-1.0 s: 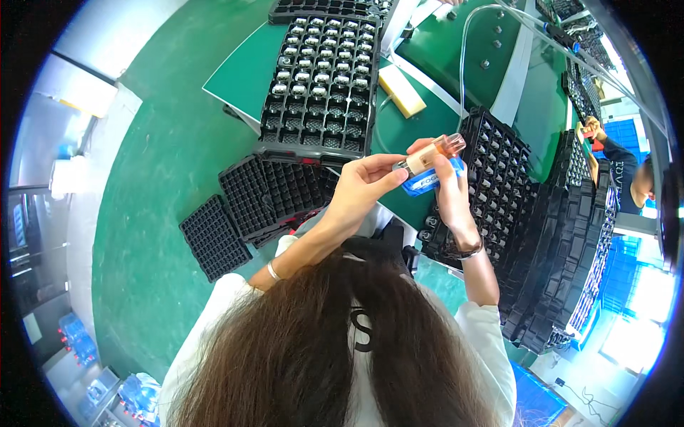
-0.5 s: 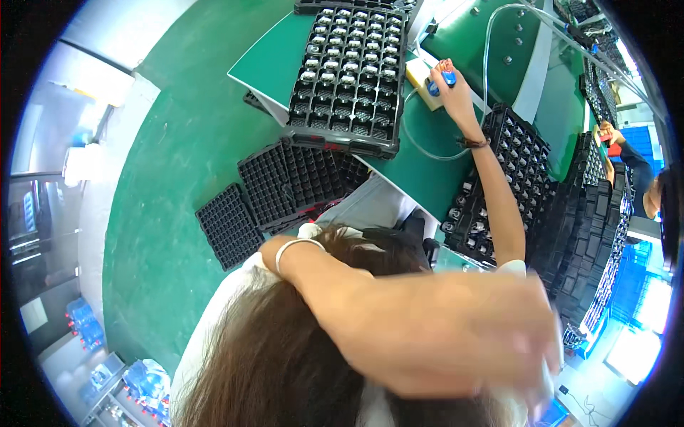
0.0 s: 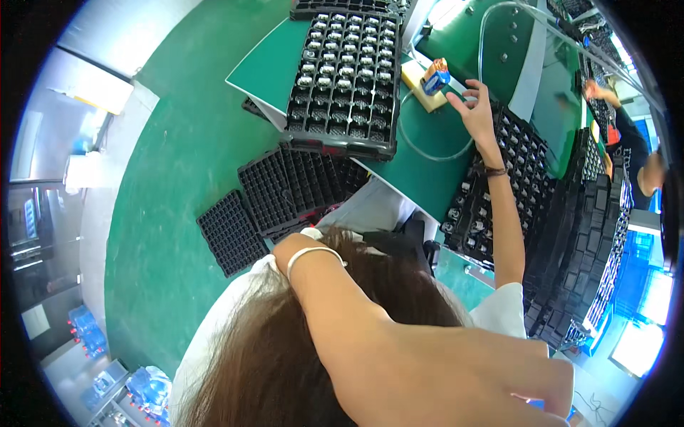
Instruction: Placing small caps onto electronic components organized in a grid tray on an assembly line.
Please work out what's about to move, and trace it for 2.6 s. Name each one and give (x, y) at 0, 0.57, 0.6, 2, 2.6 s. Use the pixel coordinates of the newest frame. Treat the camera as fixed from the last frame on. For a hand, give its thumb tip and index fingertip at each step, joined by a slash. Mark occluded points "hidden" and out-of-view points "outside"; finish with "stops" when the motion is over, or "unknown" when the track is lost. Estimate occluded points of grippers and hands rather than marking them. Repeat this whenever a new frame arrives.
blue and orange hand tool with sponge tip: (436, 77) (445, 85) (450, 84) (495, 122) (482, 150)
small silver component: hidden hidden hidden (455, 124) (455, 148)
left hand: outside (402, 120)/(397, 112) (381, 96)/(376, 89) (452, 111)/(453, 93) (452, 141)/(454, 103)
right hand: (448, 98)/(467, 85) (435, 78)/(443, 72) (444, 76)/(449, 73) (495, 114)/(493, 100) (482, 142)/(481, 125)

